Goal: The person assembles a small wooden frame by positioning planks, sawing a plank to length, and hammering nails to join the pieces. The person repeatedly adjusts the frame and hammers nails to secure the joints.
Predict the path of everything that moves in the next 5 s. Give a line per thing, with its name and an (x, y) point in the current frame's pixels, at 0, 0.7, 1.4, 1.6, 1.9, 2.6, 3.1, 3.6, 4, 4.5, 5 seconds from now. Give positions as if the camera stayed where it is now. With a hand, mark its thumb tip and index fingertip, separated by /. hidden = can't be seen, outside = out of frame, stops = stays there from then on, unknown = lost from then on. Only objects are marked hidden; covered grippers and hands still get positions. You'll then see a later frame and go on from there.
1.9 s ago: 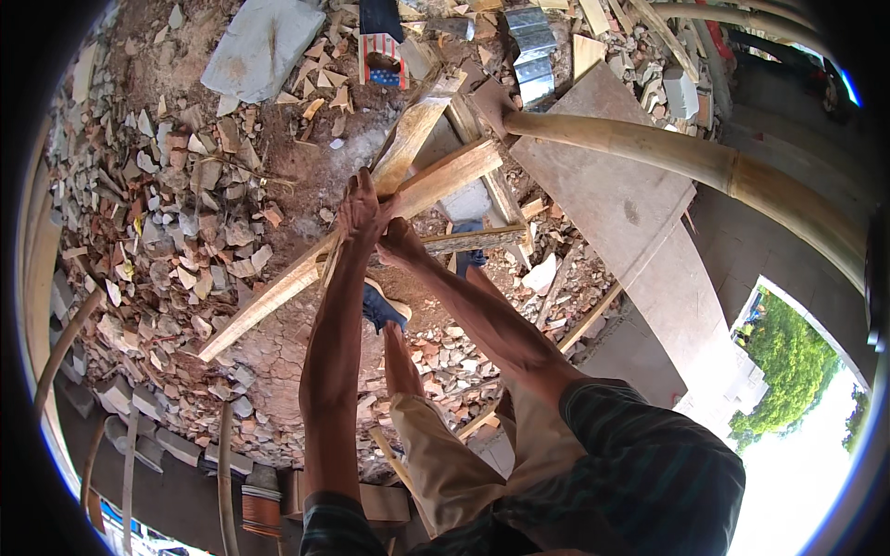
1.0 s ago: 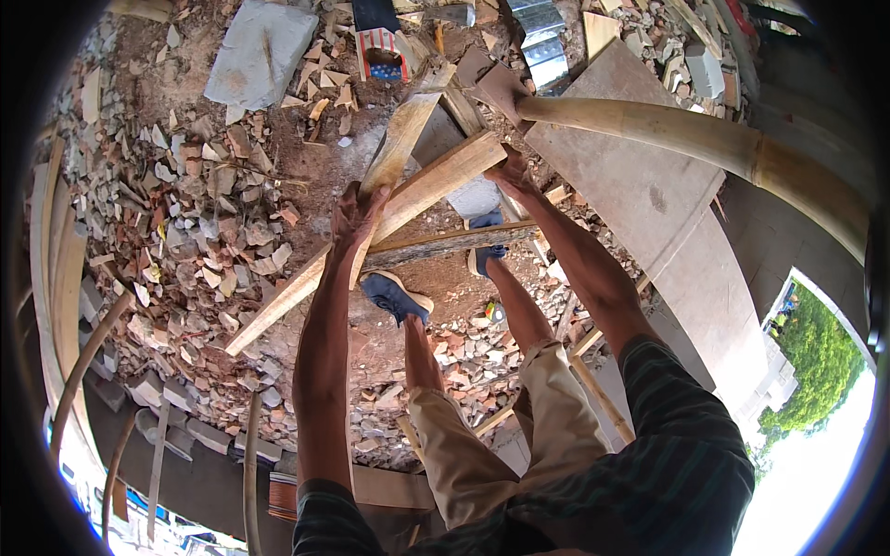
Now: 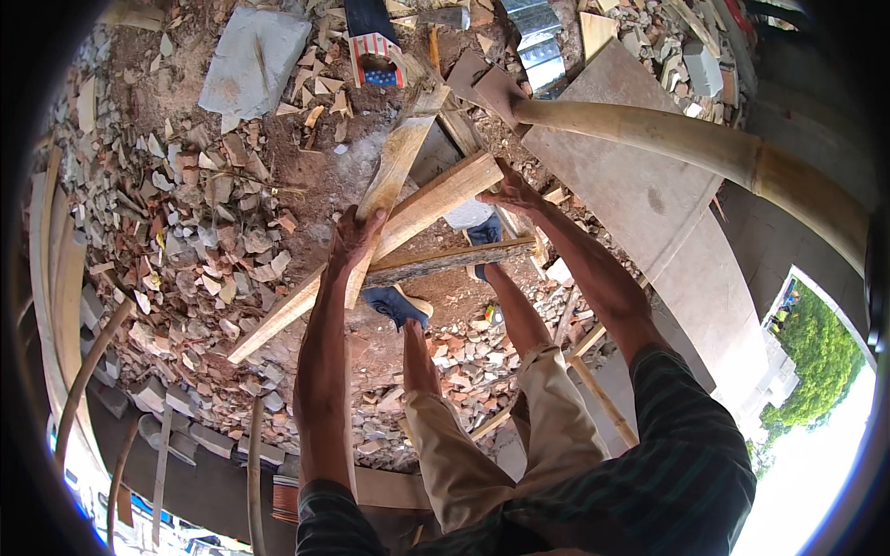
wooden plank frame: (410, 220) (392, 308) (388, 265) (387, 263) (392, 258) (394, 252) (388, 252) (368, 251) (366, 249) (366, 244) (367, 240)
hatchet with orange handle: (432, 47) (432, 47) (432, 47) (432, 47) (432, 47) (432, 47) (432, 47) (432, 47) (439, 59) (448, 82) (525, 187)
left hand: (384, 212)/(368, 209) (339, 324)/(331, 304) (359, 266)/(346, 258) (361, 265)/(348, 257) (361, 260)/(345, 252) (363, 250)/(326, 239) (365, 245)/(327, 234) (353, 228)/(316, 217) (353, 227)/(318, 214) (351, 222)/(306, 208) (349, 225)/(306, 210)
right hand: (480, 196)/(480, 161) (464, 293)/(493, 237) (449, 245)/(466, 210) (452, 243)/(467, 209) (453, 240)/(467, 205) (490, 146)/(492, 136) (447, 71)/(458, 58) (433, 40)/(442, 39) (433, 44)/(437, 45) (440, 45)/(440, 47) (490, 94)/(488, 89)

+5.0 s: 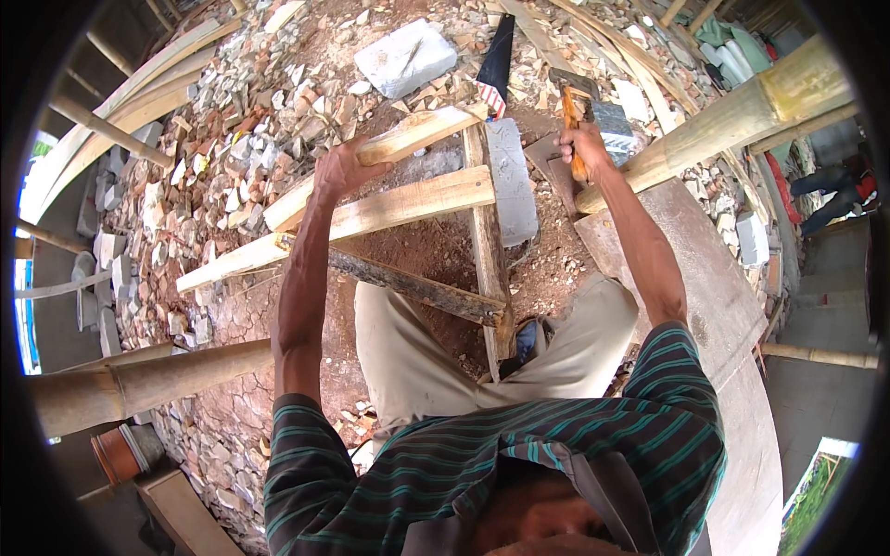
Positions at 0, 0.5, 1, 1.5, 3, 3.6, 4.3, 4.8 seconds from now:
wooden plank frame: (392, 207) (401, 203) (402, 204) (405, 204) (404, 231) (406, 221) stops
hatchet with orange handle: (572, 120) (509, 123) (482, 57) (514, 20) (485, 126) (360, 56) outside outside
left hand: (391, 168)/(368, 140) (390, 167)/(368, 135) (393, 167)/(369, 133) (394, 168)/(371, 133) (389, 190)/(369, 157) (392, 180)/(375, 149) stops
right hand: (561, 135)/(561, 132) (539, 142)/(540, 128) (524, 107)/(527, 75) (543, 84)/(554, 37) (481, 208)/(496, 213) (513, 132)/(533, 138) (556, 45)/(554, 48) (540, 62)/(544, 72)

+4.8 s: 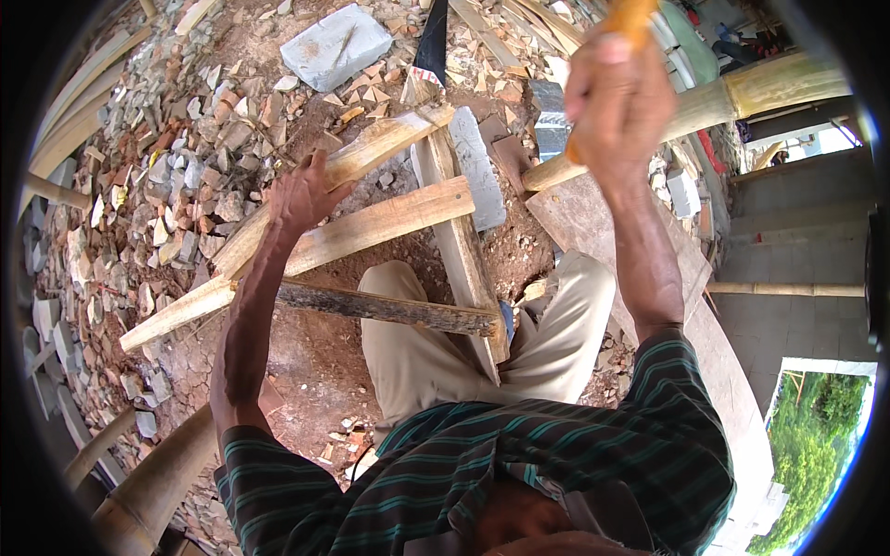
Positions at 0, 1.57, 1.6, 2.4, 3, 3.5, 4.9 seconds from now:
wooden plank frame: (367, 227) (368, 230) (368, 229) (362, 229) (363, 228) (358, 234) (350, 236)
hatchet with orange handle: (626, 25) (485, 115) (474, 139) (625, 48) (451, 138) (501, 123) (517, 174)
left hand: (350, 186)/(323, 151) (348, 189)/(318, 159) (348, 188)/(318, 158) (345, 189)/(316, 159) (347, 193)/(317, 159) (344, 197)/(314, 168) (332, 199)/(304, 170)
right hand: (564, 72)/(556, 78) (489, 104)/(498, 125) (485, 123)/(499, 139) (575, 64)/(553, 85) (471, 145)/(486, 154) (505, 128)/(518, 152) (494, 183)/(511, 179)

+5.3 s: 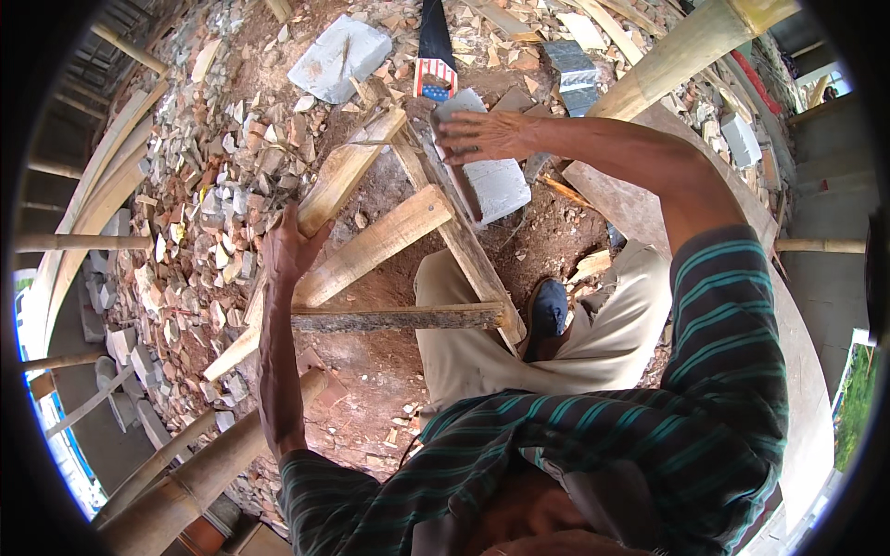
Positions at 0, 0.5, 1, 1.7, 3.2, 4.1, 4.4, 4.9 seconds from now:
wooden plank frame: (369, 247) (355, 252) (390, 250) (378, 228) (386, 224) (387, 223) (381, 225) (381, 219)
hatchet with orange handle: (559, 188) (559, 188) (559, 188) hidden (562, 118) outside (442, 108) (448, 120)
long grey concrete block: (484, 160) (470, 134) (474, 152) (475, 151) (478, 159) stops
left hand: (328, 224)/(296, 201) (307, 237)/(269, 217) (356, 219)/(325, 201) (356, 196)/(325, 177) (367, 189)/(338, 165) (370, 186)/(344, 163) (371, 190)/(339, 152) (361, 188)/(333, 165)
right hand: (503, 146)/(448, 157) (484, 150)/(480, 98) (467, 141)/(489, 129) (474, 151)/(479, 145) (553, 128)/(543, 112) (474, 40)/outside (466, 115)/(444, 72) (466, 149)/(471, 128)

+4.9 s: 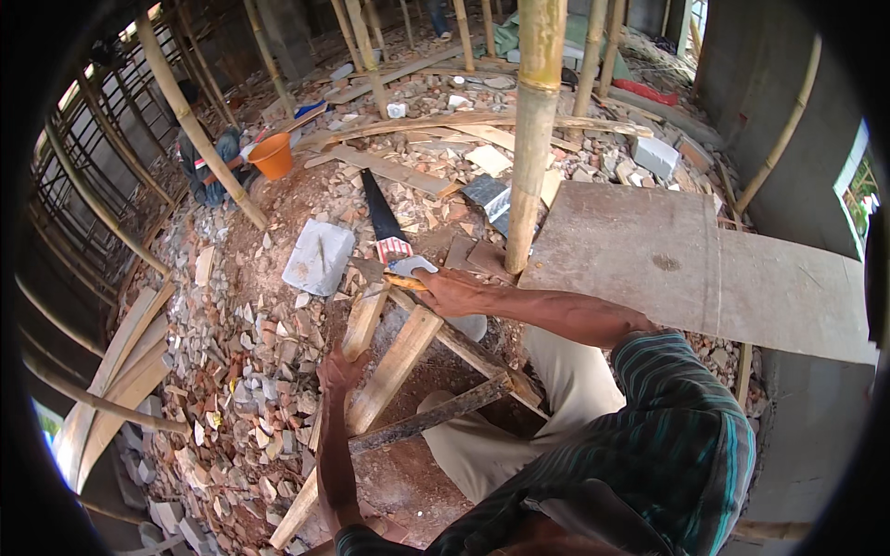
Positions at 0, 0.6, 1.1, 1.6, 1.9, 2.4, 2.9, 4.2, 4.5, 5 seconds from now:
wooden plank frame: (389, 375) (380, 378) (379, 384) (381, 382) (380, 384) (307, 365) (319, 364) (398, 324) stops
hatchet with orange handle: (405, 282) (488, 355) (489, 358) (493, 361) (490, 358) (462, 329) (499, 313) (526, 253) stops
left hand: (366, 355)/(339, 342) (320, 427)/(309, 426) (294, 442)/(291, 442) (296, 468)/(297, 476) (310, 479)/(313, 475) (250, 481)/(251, 463) (243, 466)/(243, 443) (358, 368)/(325, 364) (372, 355)/(338, 349) (394, 372)/(352, 362)
right hand: (428, 298)/(427, 282) (475, 365)/(481, 356) (473, 371)/(490, 367) (476, 370)/(493, 367) (477, 372)/(489, 366) (448, 348)/(457, 337) (486, 320)/(485, 308) (520, 262)/(521, 258) (521, 262)/(519, 256) (516, 262)/(514, 253)

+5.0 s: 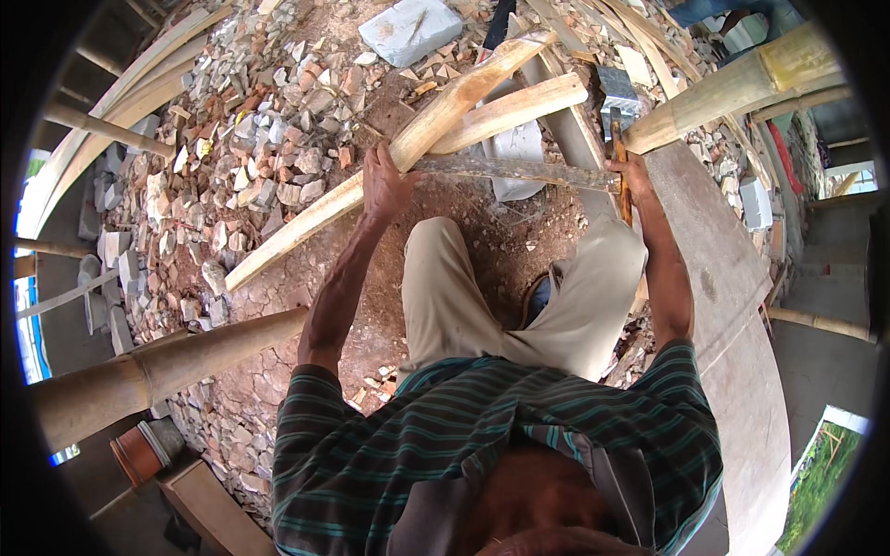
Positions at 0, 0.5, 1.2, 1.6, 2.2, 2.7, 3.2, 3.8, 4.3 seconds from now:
wooden plank frame: (466, 129) (468, 127) (487, 120) (496, 107) (491, 112) outside hidden hidden hidden
hatchet with orange handle: (619, 160) (622, 163) (622, 155) (624, 144) (623, 152) (652, 3) (531, 62) (382, 135) (454, 85)
left hand: (422, 175)/(386, 141) (426, 174)/(390, 145) (419, 172)/(388, 138) (420, 162)/(390, 124) (447, 105)/(438, 108) (330, 14)/(338, 19) unknown
right hand: (606, 163)/(609, 155) (609, 163)/(609, 156) (607, 159)/(610, 152) (608, 148)/(614, 145) (608, 150)/(613, 151) outside (507, 70)/(497, 52) (359, 135)/(356, 123) (427, 78)/(428, 93)

